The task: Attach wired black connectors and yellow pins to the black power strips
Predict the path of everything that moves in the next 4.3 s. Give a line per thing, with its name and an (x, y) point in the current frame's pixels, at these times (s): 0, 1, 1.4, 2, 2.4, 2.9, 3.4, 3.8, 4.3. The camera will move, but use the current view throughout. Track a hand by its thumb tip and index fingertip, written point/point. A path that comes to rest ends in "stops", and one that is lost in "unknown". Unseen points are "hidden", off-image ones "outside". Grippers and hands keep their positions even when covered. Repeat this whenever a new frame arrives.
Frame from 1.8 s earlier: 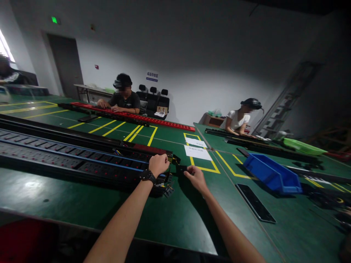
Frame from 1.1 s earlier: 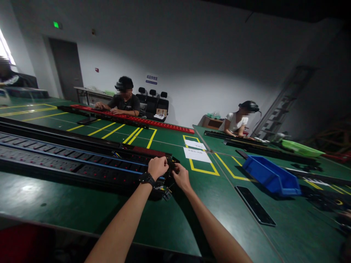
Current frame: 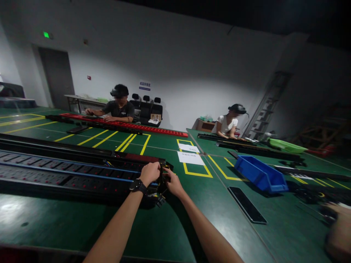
black connector with metal pins: (161, 199) (161, 199) (163, 197) (168, 201) (187, 177) (189, 175) stops
black connector block: (166, 176) (162, 184) (162, 184) (162, 184) (162, 184) (162, 184) (162, 184) (162, 184) hidden
left hand: (157, 169)/(160, 169) (154, 184)/(157, 185) (152, 209)/(151, 217) (152, 212)/(151, 221) stops
right hand: (167, 182)/(161, 168) (169, 185)/(168, 181) (168, 193)/(165, 191) (171, 194)/(169, 196) (193, 177)/(192, 179) (195, 176)/(195, 179) (193, 177)/(194, 178) (194, 177)/(194, 177) (164, 186)/(160, 177)

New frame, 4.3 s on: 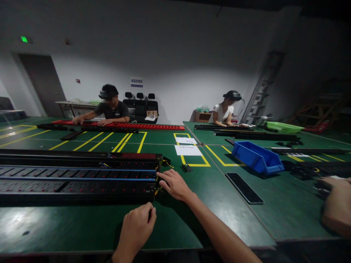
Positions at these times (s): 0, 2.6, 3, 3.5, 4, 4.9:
black connector block: (166, 161) (166, 161) (166, 161) (166, 161) (172, 163) (184, 167)
right hand: (161, 182)/(157, 174) (181, 166)/(181, 174) (181, 165)/(179, 166) (169, 160)/(168, 162) unknown

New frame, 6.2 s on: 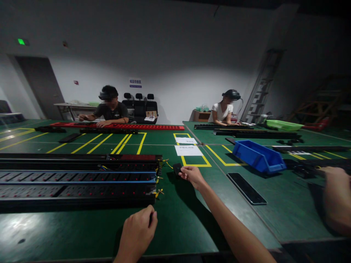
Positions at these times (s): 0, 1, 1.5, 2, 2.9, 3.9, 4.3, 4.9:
black connector block: (177, 168) (187, 166) (193, 165) (199, 169) (190, 168) (186, 172) stops
black connector with flat gray face: hidden hidden hidden hidden hidden (165, 163) (166, 165) (172, 162)

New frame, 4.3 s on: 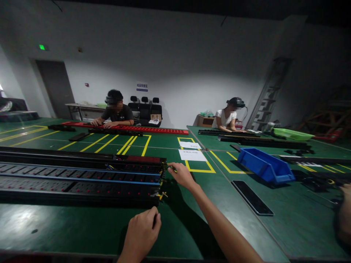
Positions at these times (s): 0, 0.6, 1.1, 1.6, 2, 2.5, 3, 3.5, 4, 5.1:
black connector block: (190, 177) (189, 178) (190, 177) (191, 177) (193, 177) (194, 178) (194, 177) (192, 176) hidden (206, 178)
black connector with flat gray face: (171, 168) (177, 165) (182, 173) (196, 174) stops
right hand: (170, 169)/(168, 167) (182, 164)/(180, 163) (187, 172)/(185, 170) (195, 173)/(189, 168) (195, 181)/(189, 174) (196, 183)/(191, 177) (191, 183)/(190, 178) (190, 182)/(189, 173) (176, 179)/(175, 170) (168, 204)/(162, 186)

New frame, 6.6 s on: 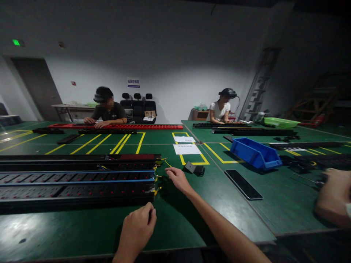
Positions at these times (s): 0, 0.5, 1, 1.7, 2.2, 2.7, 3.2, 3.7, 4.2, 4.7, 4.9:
short yellow wire with pin: (157, 176) (157, 176) (157, 178) (154, 176) (154, 174) (169, 158) (172, 167) hidden hidden hidden hidden
short yellow wire with pin: (167, 162) (167, 162) (167, 162) (167, 162) (167, 162) (167, 162) (167, 162) (164, 159) (168, 160) (173, 166) (176, 168)
right hand: (168, 173)/(164, 172) (163, 177)/(161, 176) (160, 177)/(157, 173) (155, 175)/(154, 177) (153, 175)/(151, 175) (171, 160)/(171, 160) (177, 167)/(174, 165) (166, 161)/(168, 163) (171, 162)/(173, 164) (161, 163)/(159, 165) (157, 163)/(157, 165)

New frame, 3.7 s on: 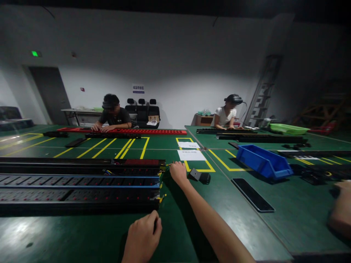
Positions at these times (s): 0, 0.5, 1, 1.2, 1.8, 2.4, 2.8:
short yellow wire with pin: (169, 165) (174, 166) (179, 172) (182, 175) (182, 175) (181, 173) (181, 172)
right hand: (171, 167)/(172, 168) (176, 168)/(177, 171) (166, 169)/(164, 171) (162, 169)/(161, 170) (157, 166)/(156, 168) (186, 174)/(185, 177) (185, 178)/(183, 180)

